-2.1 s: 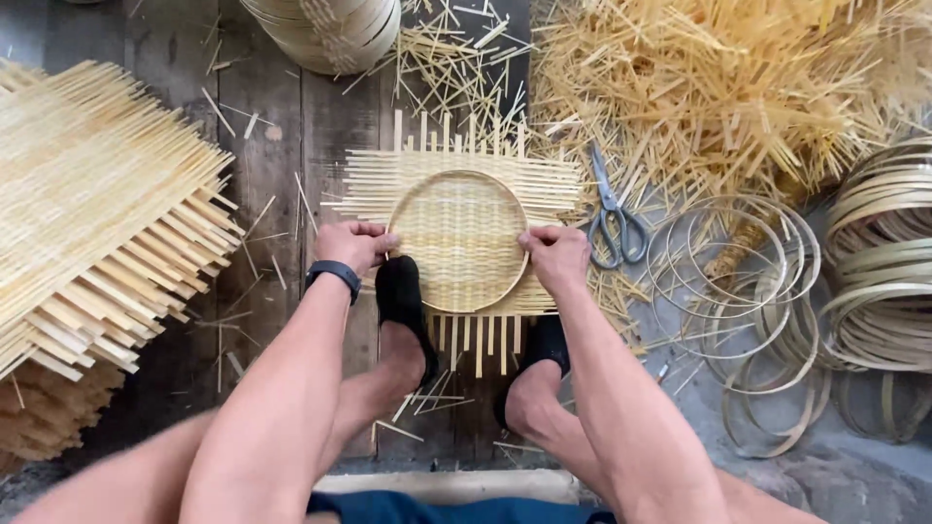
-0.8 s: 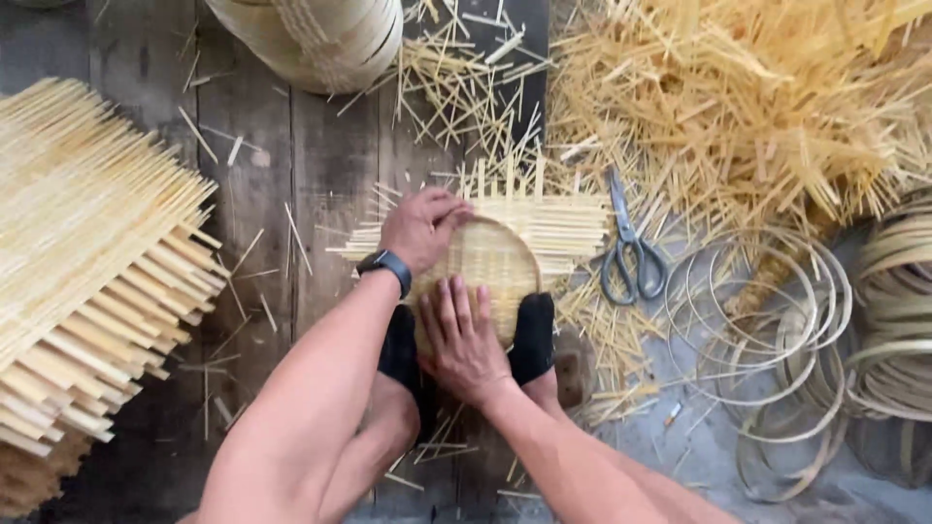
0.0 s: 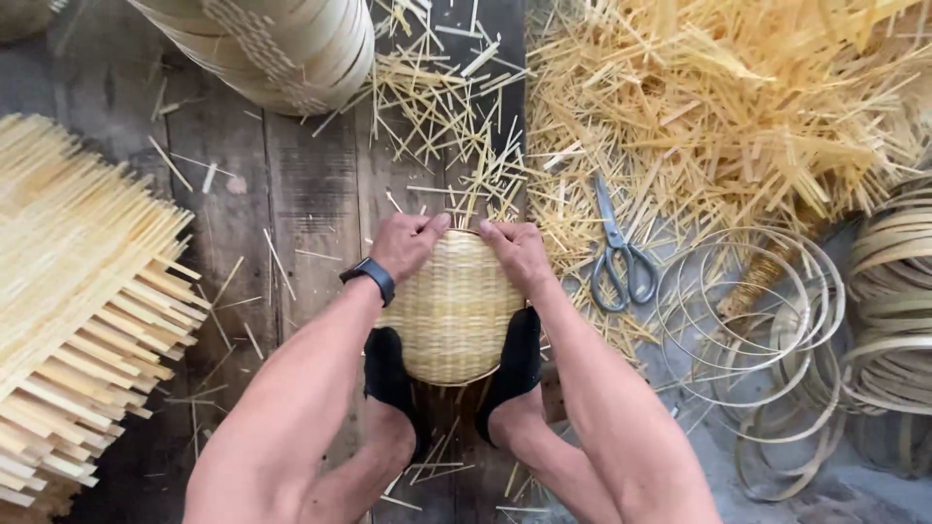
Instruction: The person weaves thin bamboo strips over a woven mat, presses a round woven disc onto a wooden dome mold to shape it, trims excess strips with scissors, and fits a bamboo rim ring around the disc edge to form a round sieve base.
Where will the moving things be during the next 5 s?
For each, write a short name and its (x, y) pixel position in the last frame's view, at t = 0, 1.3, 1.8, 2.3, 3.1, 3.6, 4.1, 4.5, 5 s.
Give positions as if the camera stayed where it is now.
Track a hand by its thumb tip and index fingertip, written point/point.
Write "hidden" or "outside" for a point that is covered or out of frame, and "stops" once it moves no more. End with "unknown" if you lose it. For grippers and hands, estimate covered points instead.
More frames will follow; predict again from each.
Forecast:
grey metal scissors: (616, 247) (604, 291) (534, 280) (544, 272) (544, 270) (535, 267) (543, 269) stops
left hand: (445, 220)/(432, 242) (470, 333)/(432, 261) (466, 349)/(488, 280) (493, 340)/(486, 273) (486, 346)/(485, 274) (484, 343)/(481, 275) (490, 355)/(488, 282) (472, 354)/(495, 295) (500, 344)/(476, 269)
right hand: (482, 227)/(486, 253) (589, 323)/(604, 302) (550, 313)/(569, 279) (569, 308)/(580, 276) (569, 292)/(578, 269) (564, 286)/(579, 276) (578, 287)/(579, 273) (592, 278)/(597, 282) (579, 295)/(583, 271)

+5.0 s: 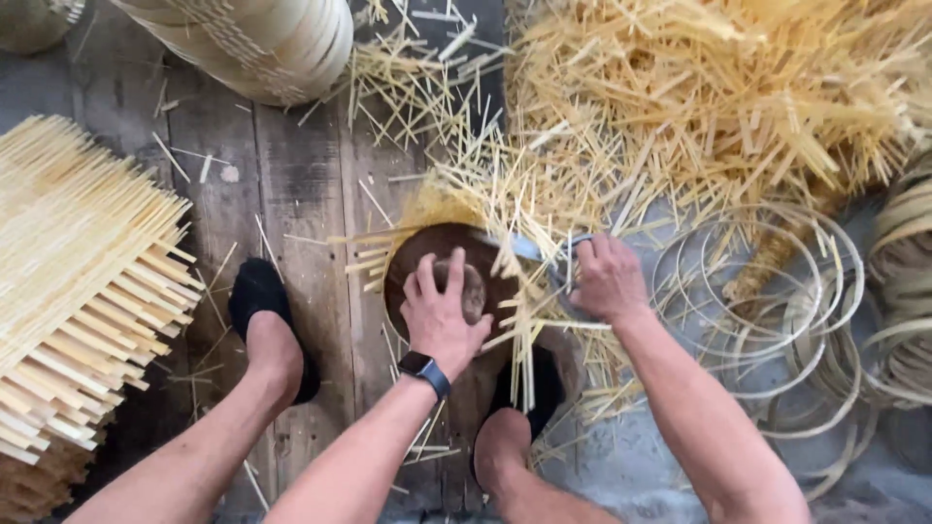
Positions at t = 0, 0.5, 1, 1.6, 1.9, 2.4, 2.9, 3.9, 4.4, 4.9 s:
bamboo rim ring: (451, 291) (450, 288) (445, 291) (441, 295) (440, 297) (452, 299) (455, 305) (462, 301) (461, 310) (465, 281)
round wooden mold with knob: (451, 290) (450, 288) (447, 291) (442, 293) (442, 295) (455, 296) (458, 303) (463, 306) (461, 312) (465, 278)
grey metal scissors: (543, 252) (538, 253) (523, 249) (534, 258) (518, 251) (613, 244) (534, 260) (624, 229) stops
left hand: (488, 326)/(461, 249) (475, 323)/(469, 252) (478, 319)/(471, 256) (443, 338)/(478, 283) (448, 346)/(485, 292) (485, 325)/(443, 262) (478, 337)/(462, 269) (481, 238)/(468, 236) (402, 295)/(393, 289) (432, 336)/(432, 322)
right hand: (579, 280)/(582, 255) (557, 276)/(575, 248) (551, 282)/(563, 245) (575, 263)/(580, 260) (560, 267)/(558, 243) (602, 264)/(628, 268) (564, 284)/(575, 260) (516, 288)/(524, 288) (522, 318)/(526, 317) (508, 318)/(504, 315)

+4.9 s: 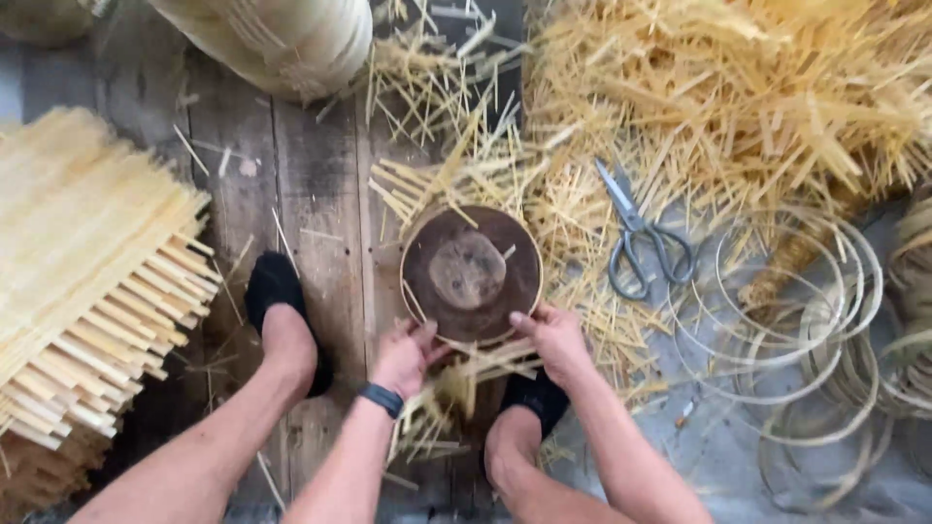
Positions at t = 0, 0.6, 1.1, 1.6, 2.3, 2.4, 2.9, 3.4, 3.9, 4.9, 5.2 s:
woven bamboo mat: hidden (443, 281) (436, 272) (413, 263) outside outside outside outside hidden hidden hidden
bamboo rim ring: (470, 277) (449, 279) (436, 272) (413, 263) outside outside outside outside hidden hidden hidden
round wooden mold with knob: (470, 274) (473, 277) (551, 274) (575, 282) (538, 308) (539, 308) (540, 307) (521, 301) (454, 268) (457, 261) hidden
woven bamboo mat: (70, 236) (70, 236) (70, 236) (70, 236) (70, 236) (70, 236) (70, 236) (70, 236) (70, 236) outside (414, 260)
left hand: (436, 331)/(436, 318) (430, 293)/(420, 258) (371, 251)/(378, 256) (492, 265)/(467, 239) outside outside outside outside (309, 254)/(315, 234) (239, 299)/(262, 304) (421, 376)/(431, 371)
right hand: (513, 314)/(509, 311) (466, 323)/(522, 238) (595, 292)/(574, 277) (619, 307)/(597, 294) (561, 322)/(564, 279) (561, 321)/(563, 279) (562, 320)/(566, 281) (563, 316)/(545, 288) (507, 295)/(497, 299) (534, 294)/(522, 302) (602, 276)/(550, 268)

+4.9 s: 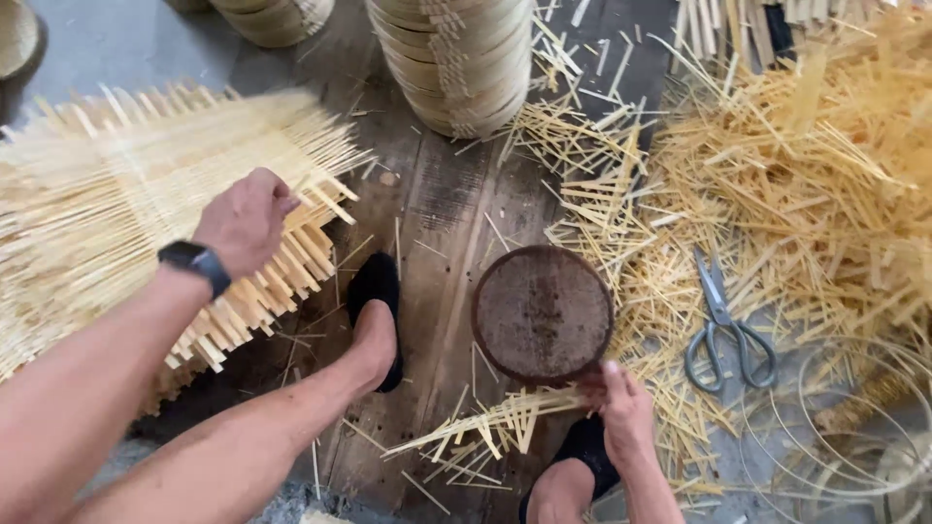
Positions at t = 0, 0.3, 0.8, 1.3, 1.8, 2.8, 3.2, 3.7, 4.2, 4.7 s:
woven bamboo mat: (167, 196) (552, 305) (539, 324) (539, 314) (541, 314) (557, 312) stops
bamboo rim ring: hidden hidden hidden hidden (868, 423) (600, 278) (589, 312) (573, 300) (550, 309) (546, 310)
left hand: (418, 296)/(430, 306) (527, 407)/(538, 405) (511, 360)/(495, 302) (509, 393)/(556, 340) (515, 389)/(567, 346) (480, 260)/(524, 249) (491, 273)/(519, 269) (474, 266)/(482, 298) (467, 278)/(479, 279) (478, 290)/(476, 277)
right hand: (610, 365)/(592, 369) (692, 366)/(638, 346) (624, 359)/(616, 352) (627, 355)/(614, 354) (772, 448)/(788, 446) (785, 257)/(817, 228) (713, 285)/(666, 306) (684, 310)/(644, 327) (629, 326)/(631, 318) (620, 328)/(626, 318)

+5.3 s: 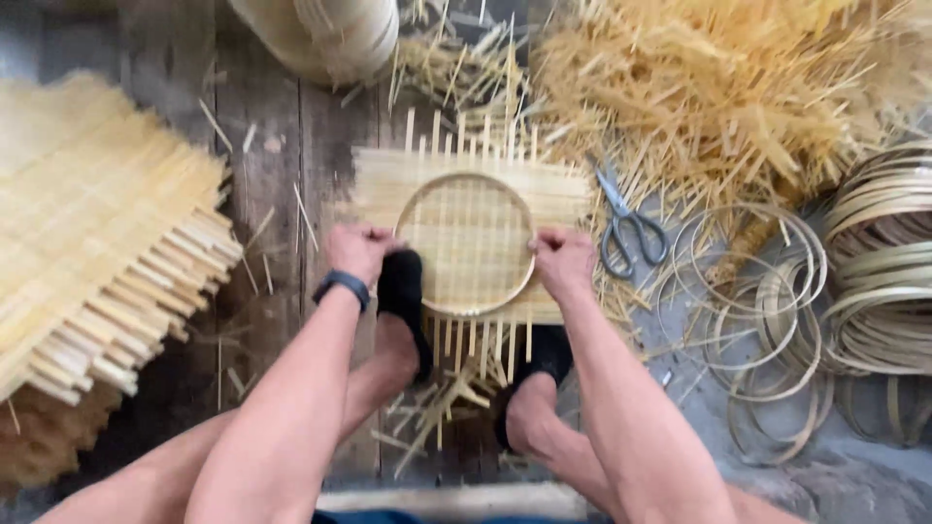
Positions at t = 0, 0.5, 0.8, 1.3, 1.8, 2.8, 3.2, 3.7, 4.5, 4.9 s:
round wooden mold with knob: hidden hidden hidden hidden hidden (489, 199) (487, 241) (487, 241) (499, 239) (499, 247)
grey metal scissors: (622, 217) (622, 217) (622, 217) (622, 217) (622, 217) (622, 217) (623, 222) (617, 256) (646, 215) (602, 278)
woven bamboo mat: (469, 240) (469, 240) (471, 233) (484, 233) (469, 246) (494, 210) (483, 245) (483, 245) (501, 243) (501, 247)
bunch of bamboo offcuts: (444, 400) (444, 400) (444, 400) (444, 400) (444, 400) (444, 400) (506, 345) (685, 141) hidden hidden
left hand: (397, 238)/(385, 231) (396, 236)/(385, 231) (461, 202)/(461, 178) (469, 186)/(474, 178) (465, 189)/(470, 194) (485, 240)/(478, 249) (466, 381)/(426, 345) (644, 234)/(600, 178) (500, 279)/(492, 217) (506, 288)/(504, 226)
right hand: (533, 238)/(537, 232) (534, 239)/(541, 234) (444, 294)/(463, 223) (427, 318)/(430, 259) (486, 208)/(488, 170) (641, 288)/(642, 282) (597, 281)/(629, 254) (610, 298)/(621, 288) (621, 243)/(626, 249) (588, 303)/(602, 286)

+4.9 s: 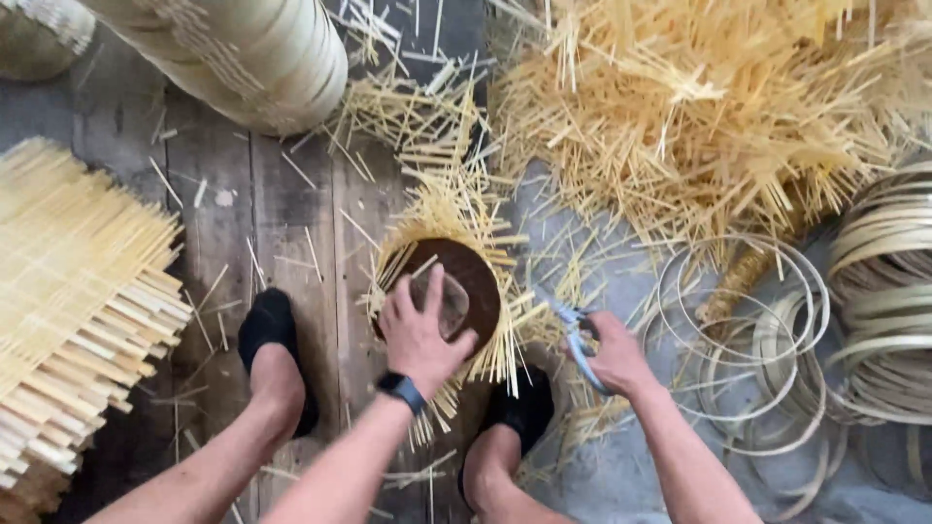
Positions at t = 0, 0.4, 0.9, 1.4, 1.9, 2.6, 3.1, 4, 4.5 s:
round wooden mold with knob: (437, 301) (435, 309) (448, 308) (446, 313) (445, 310) (443, 315) (441, 317) (438, 326) (427, 324)
grey metal scissors: (571, 320) (536, 292) (541, 284) (536, 285) (542, 292) (537, 289) (522, 283) (535, 308) (516, 291)
woven bamboo mat: (440, 301) (436, 309) (446, 313) (446, 318) (440, 312) (440, 310) (437, 311) (435, 320) (427, 319)
left hand: (466, 332)/(457, 269) (454, 335)/(451, 272) (440, 348)/(478, 302) (472, 305)/(412, 227) (478, 334)/(415, 271) (448, 359)/(456, 283) (458, 357)/(464, 286) (454, 371)/(458, 289) (435, 313)/(383, 240)
right hand: (562, 342)/(581, 321) (563, 308)/(569, 297) (563, 307)/(575, 290) (551, 314)/(568, 287) (567, 315)/(570, 301) (557, 309)/(564, 289) (556, 297)/(565, 290) (549, 319)/(549, 297) (540, 324)/(542, 285)

